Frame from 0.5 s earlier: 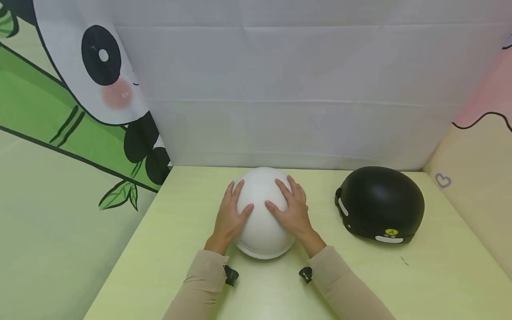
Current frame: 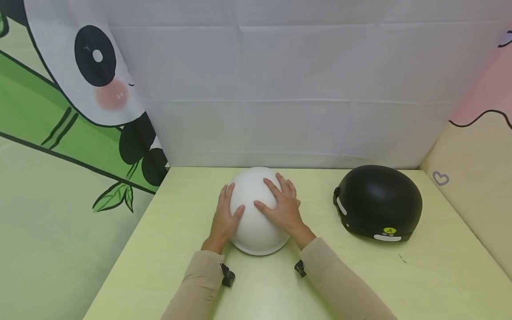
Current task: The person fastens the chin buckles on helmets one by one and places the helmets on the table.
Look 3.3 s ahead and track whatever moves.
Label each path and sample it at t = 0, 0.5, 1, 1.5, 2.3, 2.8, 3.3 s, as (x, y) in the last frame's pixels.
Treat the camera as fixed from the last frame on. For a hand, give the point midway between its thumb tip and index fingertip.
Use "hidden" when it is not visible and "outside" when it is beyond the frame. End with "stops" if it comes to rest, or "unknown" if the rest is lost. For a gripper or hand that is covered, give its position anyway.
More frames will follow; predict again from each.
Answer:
white helmet: (259, 212) (260, 209) (251, 214) (244, 209) (237, 196) (230, 196) (225, 195)
left hand: (232, 194) (232, 194) (227, 196) (219, 192) (210, 182) (203, 180) (199, 179)
right hand: (253, 190) (253, 190) (248, 194) (239, 189) (229, 178) (223, 176) (219, 176)

